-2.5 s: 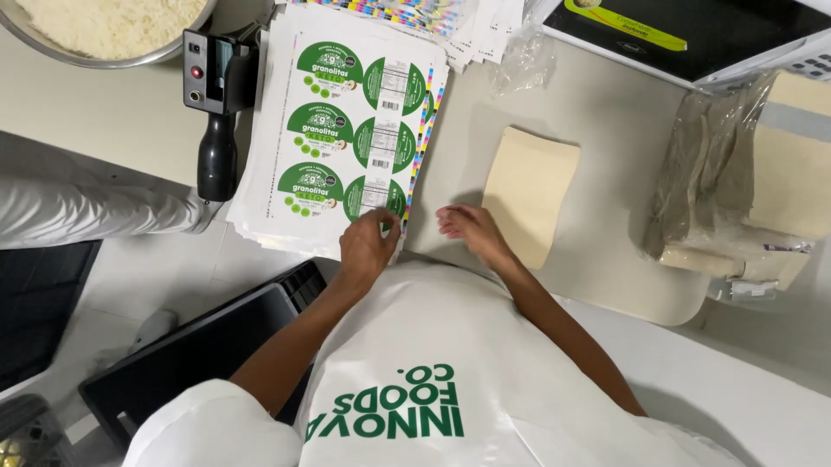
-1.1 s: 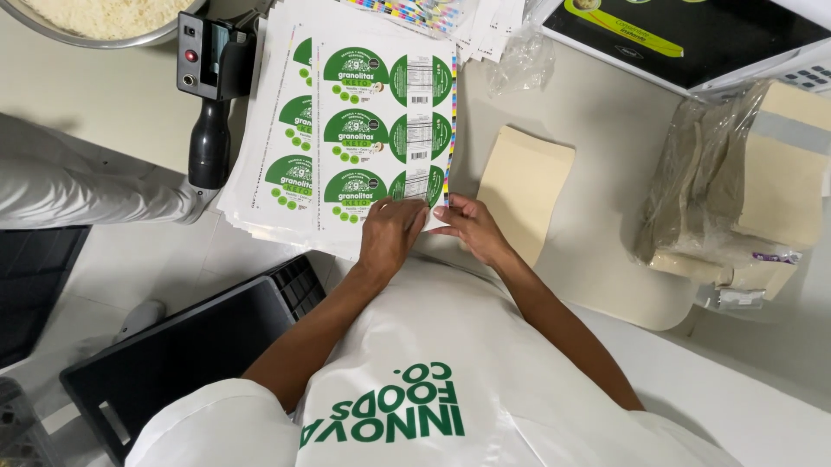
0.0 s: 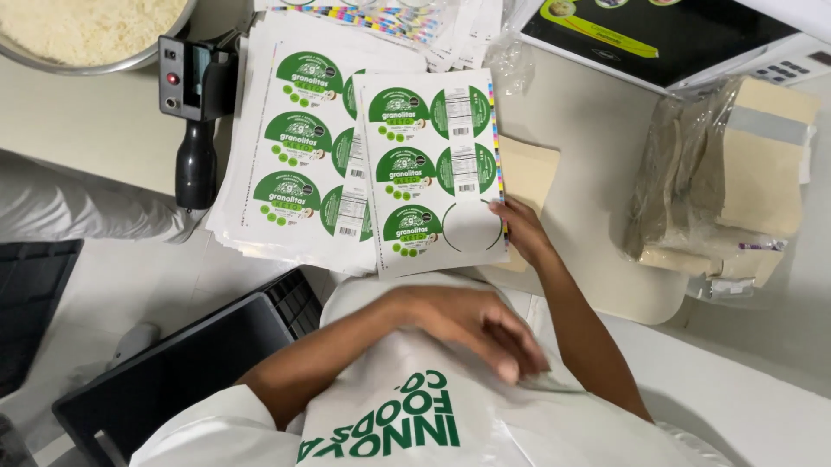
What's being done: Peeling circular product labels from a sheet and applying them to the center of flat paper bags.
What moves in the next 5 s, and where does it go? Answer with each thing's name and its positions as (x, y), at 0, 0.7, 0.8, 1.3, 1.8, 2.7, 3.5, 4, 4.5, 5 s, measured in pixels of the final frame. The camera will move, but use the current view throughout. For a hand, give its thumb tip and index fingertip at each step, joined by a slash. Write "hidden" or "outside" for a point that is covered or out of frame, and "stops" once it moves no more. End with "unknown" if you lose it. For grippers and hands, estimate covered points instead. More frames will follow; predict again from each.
white sheet of green labels: (432, 173) (468, 162) (467, 153) (502, 173) (484, 162) (432, 21) (387, 32) stops
round green nutrition label: (466, 170) (459, 148) (434, 132) (414, 316) stops
round green nutrition label: (460, 113) (509, 94) (517, 96) (541, 117) (529, 115) (241, 40) (513, 197) (515, 187) (514, 184) (491, 177)
flat brown paper bag: (527, 188) (527, 188) (527, 188) (527, 188) (527, 188) (527, 188) (527, 188) (527, 188) (527, 188) (527, 170)
left hand: (521, 382)/(548, 371) (456, 147)/(456, 143) (417, 130)/(420, 123) (515, 182)/(529, 135) (519, 147)/(529, 137) (197, 64)/(199, 65) (506, 179)/(484, 162) (503, 167)/(496, 169) (499, 153)/(495, 133) (484, 143)/(481, 130)
right hand: (488, 204)/(487, 198) (502, 209)/(498, 196) (513, 212)/(509, 202) (515, 170)/(518, 155) (512, 163)/(514, 150) outside (533, 187)/(522, 199) (536, 176)/(537, 193) (492, 227)/(496, 201) (497, 207)/(533, 185)

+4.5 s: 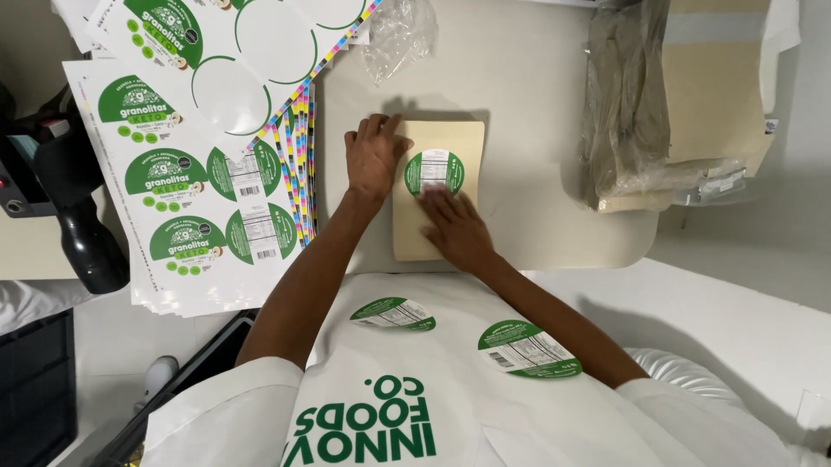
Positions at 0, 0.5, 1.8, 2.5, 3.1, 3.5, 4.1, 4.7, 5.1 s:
white sheet of green labels: (234, 39) (234, 39) (234, 39) (234, 39) (234, 39) (234, 39) (237, 34) outside (216, 37)
round green nutrition label: (528, 350) (528, 350) (528, 350) (528, 350) (465, 249) (404, 183) (394, 191) stops
round green nutrition label: (393, 314) (393, 314) (412, 178) (423, 184) (501, 181) stops
round green nutrition label: (434, 174) (406, 175) (496, 182) (496, 182) hidden hidden hidden hidden hidden
flat brown paper bag: (438, 189) (410, 189) (501, 195) (501, 195) hidden hidden hidden hidden hidden
flat brown paper bag: hidden hidden (408, 191) (422, 195) (504, 190) stops
left hand: (409, 142)/(400, 120) (382, 144)/(372, 131) (388, 160)/(386, 156) (381, 151)/(370, 137) (433, 233)/(434, 228) (383, 164)/(379, 169) (295, 128)/(231, 123) (145, 33)/(85, 30) (74, 181)/outside
right hand: (420, 228)/(420, 196) (421, 204)/(457, 167) (426, 164)/(435, 175) (454, 204)/(464, 205) (507, 178)/(463, 199) (427, 162)/(431, 178) (394, 227)/(381, 203) (452, 213)/(455, 201) (448, 213)/(450, 202)

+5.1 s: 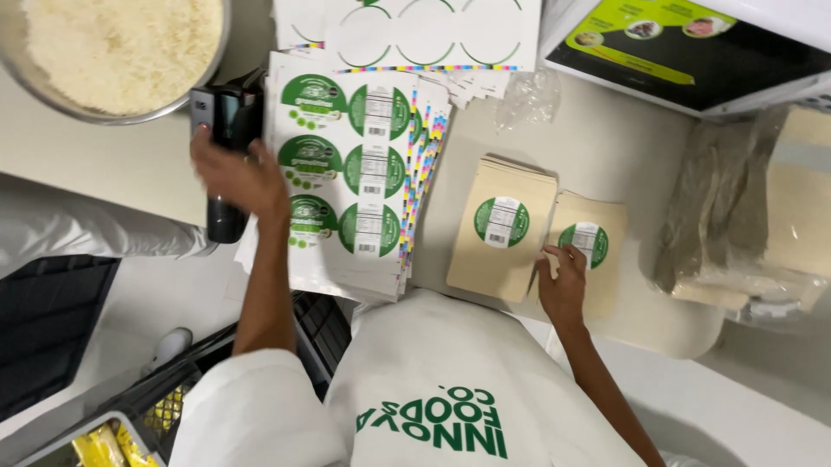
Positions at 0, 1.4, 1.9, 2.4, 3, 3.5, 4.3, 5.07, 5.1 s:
white sheet of green labels: (341, 169) (353, 185) (399, 206) (431, 197) (449, 197) (463, 195) (473, 208) (473, 104) (470, 93)
round green nutrition label: (369, 230) (392, 232) (437, 240) (430, 219) (554, 411) stops
round green nutrition label: (374, 170) (390, 171) (437, 189) (467, 181) (480, 189) (457, 181) (434, 333) stops
round green nutrition label: (379, 112) (379, 144) (427, 166) (453, 139) (489, 142) (520, 149) (523, 166) (230, 116) (225, 129)
left hand: (253, 144)/(200, 125) (421, 274)/(419, 270) (446, 271)/(446, 259) (408, 243)/(420, 260) (500, 252)/(499, 226) (438, 207)/(442, 197) (517, 208)/(528, 185) (218, 150)/(215, 139) (203, 159)/(199, 145)
right hand: (542, 257)/(545, 247) (453, 247)/(437, 256) (447, 271)/(442, 261) (501, 281)/(496, 270) (499, 244)/(496, 231) (522, 252)/(518, 236) (503, 220)/(510, 196) (519, 122)/(519, 119) (523, 103)/(520, 107)

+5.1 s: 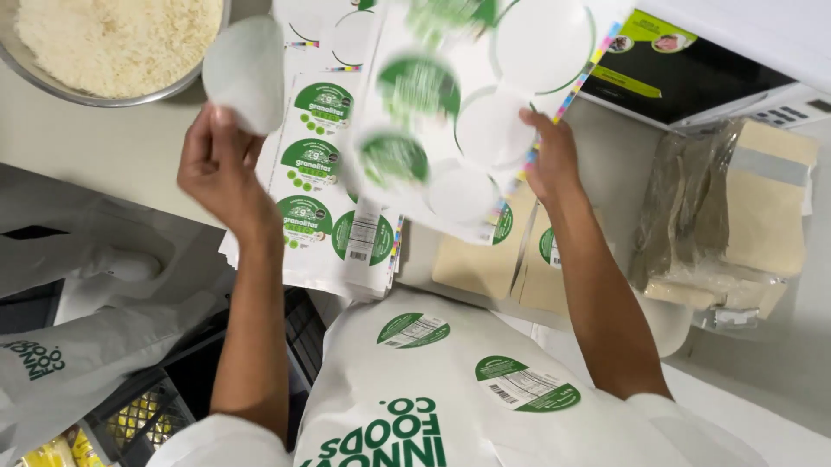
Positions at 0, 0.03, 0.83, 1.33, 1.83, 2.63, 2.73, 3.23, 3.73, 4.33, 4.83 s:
white sheet of green labels: (467, 97) (465, 88) (436, 68) stops
round green nutrition label: (499, 224) (499, 224) (499, 224) (498, 217) (567, 250) (567, 250) (567, 250) (567, 250) hidden hidden hidden
round green nutrition label: (413, 330) (413, 330) (413, 330) (413, 330) (413, 330) (413, 330) (413, 330) (413, 330) (437, 327) (489, 229) (492, 218)
round green nutrition label: (247, 74) (242, 87) (489, 255) (574, 212) (651, 237) (497, 220) (493, 220) (496, 215) (555, 249) (577, 256) (577, 256)
flat brown paper bag: (480, 249) (480, 249) (480, 249) (496, 231) (570, 260) (570, 260) (570, 260) (570, 260) hidden hidden hidden
flat brown paper bag: hidden hidden hidden hidden (494, 228) (494, 228) (494, 228) (494, 228) (555, 259) (578, 264) (578, 264)
left hand: (227, 114)/(223, 105) (211, 122)/(207, 110) (474, 248)/(467, 205) (485, 185)/(489, 173) (470, 308)/(463, 308) (486, 200)/(480, 201) (481, 205)/(481, 198) (478, 184)/(480, 169) (462, 284)/(451, 295) (489, 201)/(486, 201) (476, 190)/(471, 175)
right hand: (511, 114)/(510, 114) (514, 97)/(511, 103) (508, 234)/(499, 244) (536, 248)/(585, 228) (610, 256)/(667, 251) (516, 204)/(514, 212) (513, 203)/(513, 209) (470, 254)/(471, 229) (588, 271)/(591, 264) (520, 212)/(519, 224) (508, 208)/(526, 207)

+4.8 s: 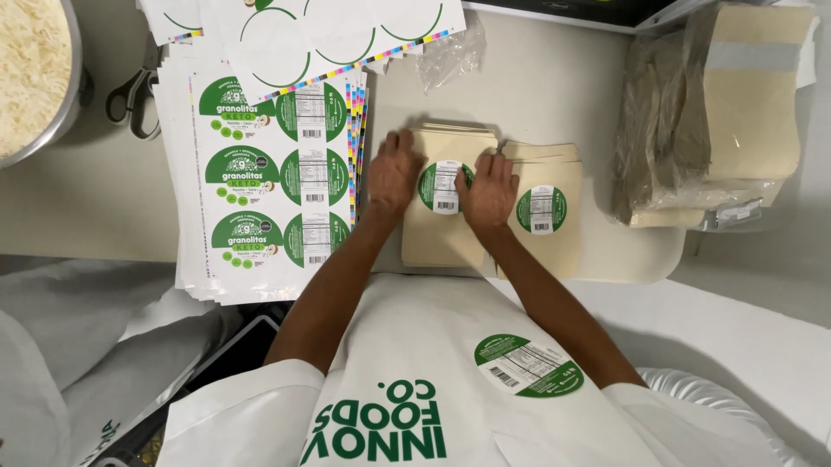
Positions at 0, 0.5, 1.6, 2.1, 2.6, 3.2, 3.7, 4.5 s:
white sheet of green labels: (277, 178) (277, 178) (277, 178) (277, 178) (277, 178) (292, 180) (329, 171) (382, 168)
round green nutrition label: (528, 366) (528, 366) (451, 187) (443, 184) (459, 197) (537, 187) stops
round green nutrition label: (445, 187) (457, 197) (550, 198) (550, 198) (550, 198) hidden hidden hidden
round green nutrition label: (316, 240) (316, 240) (316, 240) (316, 240) (316, 240) (326, 238) (375, 211) hidden
round green nutrition label: (313, 176) (313, 176) (313, 176) (313, 176) (313, 176) (327, 179) (366, 153) (420, 153)
round green nutrition label: (310, 113) (310, 113) (310, 113) (310, 113) (310, 113) (324, 117) (344, 94) (394, 96)
flat brown paper bag: (447, 198) (458, 208) (551, 210) (551, 210) (551, 210) hidden hidden hidden
flat brown paper bag: hidden hidden (448, 196) (448, 196) (459, 209) (514, 209) stops
left hand: (422, 159)/(412, 144) (433, 157)/(427, 149) (434, 163)/(429, 166) (427, 152)/(421, 130) (432, 176)/(426, 158) (350, 267)/(349, 264) (388, 238)/(387, 225) (476, 421)/(503, 406)
right hand: (460, 172)/(479, 166) (481, 217)/(499, 209) (477, 169)/(477, 187) (446, 179)/(454, 158) (491, 211)/(498, 213) (475, 204)/(475, 193) (393, 232)/(385, 221) (469, 196)/(456, 189)

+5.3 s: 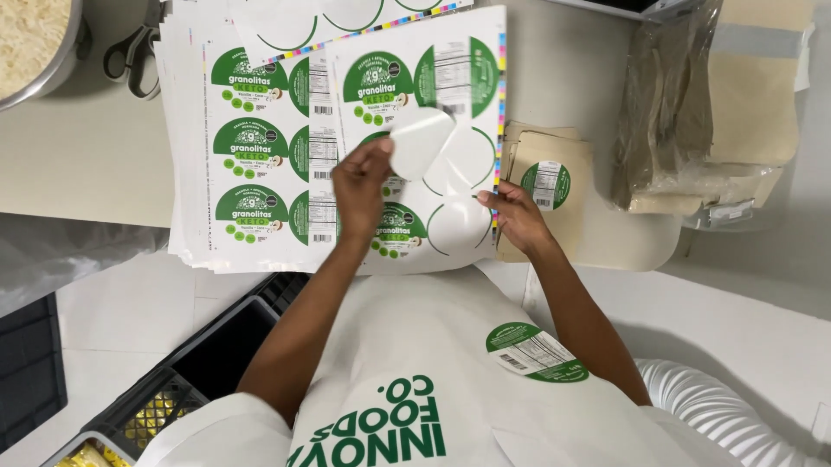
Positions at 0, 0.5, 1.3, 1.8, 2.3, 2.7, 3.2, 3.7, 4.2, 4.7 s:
white sheet of green labels: (422, 149) (419, 146) (419, 67) (353, 1) (336, 9) stops
round green nutrition label: (419, 141) (398, 285) (398, 285) (398, 285) (398, 285) (398, 285) (398, 285) (398, 285) (428, 213) (448, 172)
round green nutrition label: (456, 78) (449, 78) outside (234, 82) (444, 175) (455, 165) (448, 162) (461, 172) (552, 173) (552, 173)
flat brown paper bag: (441, 184) (441, 184) (441, 184) (441, 184) (441, 184) (441, 184) (441, 184) (469, 162) (553, 186) (553, 186)
left hand: (387, 148)/(394, 139) (414, 207)/(414, 158) (217, 5)/(229, 3) (193, 107)/(199, 100) (453, 220)/(442, 148) (434, 147)/(425, 154) (429, 129)/(424, 102) (437, 137)/(425, 127) (424, 179)/(417, 174) (438, 142)/(433, 143)
right hand: (480, 195)/(475, 181) (467, 129)/(463, 108) (485, 72)/(491, 71) (406, 29)/(402, 33) (466, 154)/(458, 171) (479, 145)/(476, 163) (459, 152)/(468, 138) (492, 191)/(494, 190) (522, 168)/(497, 185) (470, 147)/(475, 161)

